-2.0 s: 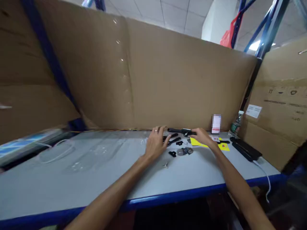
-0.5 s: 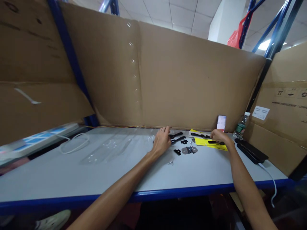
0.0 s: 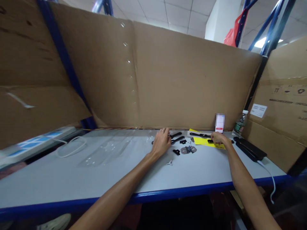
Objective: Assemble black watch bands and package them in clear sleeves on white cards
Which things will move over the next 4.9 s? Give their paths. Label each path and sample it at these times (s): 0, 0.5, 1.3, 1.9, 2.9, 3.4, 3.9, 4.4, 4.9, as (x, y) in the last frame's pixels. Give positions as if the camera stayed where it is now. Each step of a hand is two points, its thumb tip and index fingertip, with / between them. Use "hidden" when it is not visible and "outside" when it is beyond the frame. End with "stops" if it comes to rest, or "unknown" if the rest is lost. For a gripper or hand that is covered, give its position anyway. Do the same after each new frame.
black watch band: (219, 141) (218, 136) (187, 136) (167, 129) (176, 135) (178, 136) (180, 137) (178, 136) (178, 127)
small gray metal plate: (185, 151) (185, 151) (185, 151) (185, 150) (185, 135) (182, 140) (183, 141) (181, 139) (180, 138)
left hand: (168, 137)/(172, 132) (169, 136)/(173, 131) (185, 144)/(184, 136) (166, 128)/(168, 135) (178, 135)/(177, 139) (179, 136)/(179, 140) (183, 139)/(180, 143) (181, 138)/(179, 141) (181, 139)/(178, 144)
right hand: (215, 144)/(212, 143) (212, 134)/(213, 136) (191, 126)/(192, 129) (185, 150)/(184, 146) (185, 137)/(188, 136) (183, 140)/(186, 137) (181, 141)/(186, 138) (179, 139)/(185, 142) (180, 138)/(182, 144)

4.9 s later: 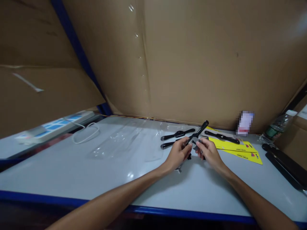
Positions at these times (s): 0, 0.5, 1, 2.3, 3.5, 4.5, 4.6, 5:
black watch band: (195, 136) (194, 136) (192, 135) (202, 162) (188, 137) (192, 142) (192, 143) (192, 147)
small gray metal plate: (195, 141) (194, 141) (195, 139) (198, 156) hidden hidden hidden hidden
left hand: (196, 144)/(191, 148) (194, 139)/(192, 146) (191, 135)/(191, 144) (201, 167)/(196, 161) (189, 142)/(185, 144) (192, 141)/(188, 147) (192, 139)/(189, 148) (195, 144)/(193, 150)
right hand: (194, 142)/(196, 147) (196, 141)/(200, 148) (197, 141)/(204, 143) (201, 150)/(200, 149) (206, 152)/(204, 148) (203, 141)/(203, 138) (201, 142)/(202, 139) (197, 142)/(199, 142)

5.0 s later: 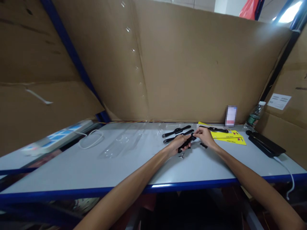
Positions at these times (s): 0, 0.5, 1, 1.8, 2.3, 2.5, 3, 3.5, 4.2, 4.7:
black watch band: (190, 139) (183, 130) (185, 128) (186, 130) (188, 128) (188, 128) (190, 130) (190, 137) stops
small silver screw: (181, 157) (182, 156) (188, 151) (189, 134) (193, 130) (193, 130) (192, 133) hidden hidden hidden
left hand: (192, 135)/(191, 141) (183, 132)/(182, 134) (185, 131)/(184, 134) (189, 133)/(186, 135) (190, 132)/(187, 135) (191, 133)/(187, 135) (191, 135)/(190, 136) (192, 133)/(191, 138) (190, 137)/(191, 139) (189, 137)/(190, 139)
right hand: (194, 135)/(195, 134) (182, 159)/(180, 158) (189, 154)/(186, 155) (194, 139)/(187, 134) (193, 131)/(194, 132) (193, 131)/(194, 132) (193, 133)/(192, 135) (194, 136)/(193, 138) (194, 135)/(194, 137) (192, 136)/(191, 137)

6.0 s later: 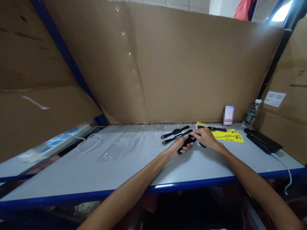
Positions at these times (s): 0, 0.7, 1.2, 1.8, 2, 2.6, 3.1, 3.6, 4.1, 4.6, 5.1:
black watch band: (189, 139) (189, 139) (188, 139) (188, 139) (189, 138) (188, 136) (188, 136) (187, 136) (187, 134) stops
left hand: (188, 137)/(190, 140) (189, 136)/(190, 140) (189, 136)/(191, 140) (188, 136)/(191, 139) (188, 136)/(190, 140) (186, 134)/(189, 136) (187, 132)/(189, 136) (187, 132)/(189, 137) (186, 132)/(189, 133) (187, 132)/(190, 135) (188, 129)/(190, 137)
right hand: (191, 133)/(195, 139) (191, 134)/(193, 140) (190, 134)/(195, 141) (190, 134)/(192, 140) (194, 130)/(196, 135) (194, 134)/(191, 135) (190, 138)/(191, 133) (189, 138)/(190, 134) (193, 134)/(195, 138) stops

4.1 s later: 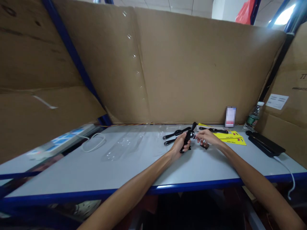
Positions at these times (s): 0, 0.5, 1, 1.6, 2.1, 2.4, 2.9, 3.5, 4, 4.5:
left hand: (188, 133)/(191, 134) (189, 133)/(191, 136) (189, 130)/(192, 138) (195, 135)/(191, 138) (195, 136)/(192, 140) (194, 135)/(190, 141) (193, 135)/(189, 142) (193, 136)/(189, 142) (193, 136)/(190, 143) (192, 134)/(188, 142)

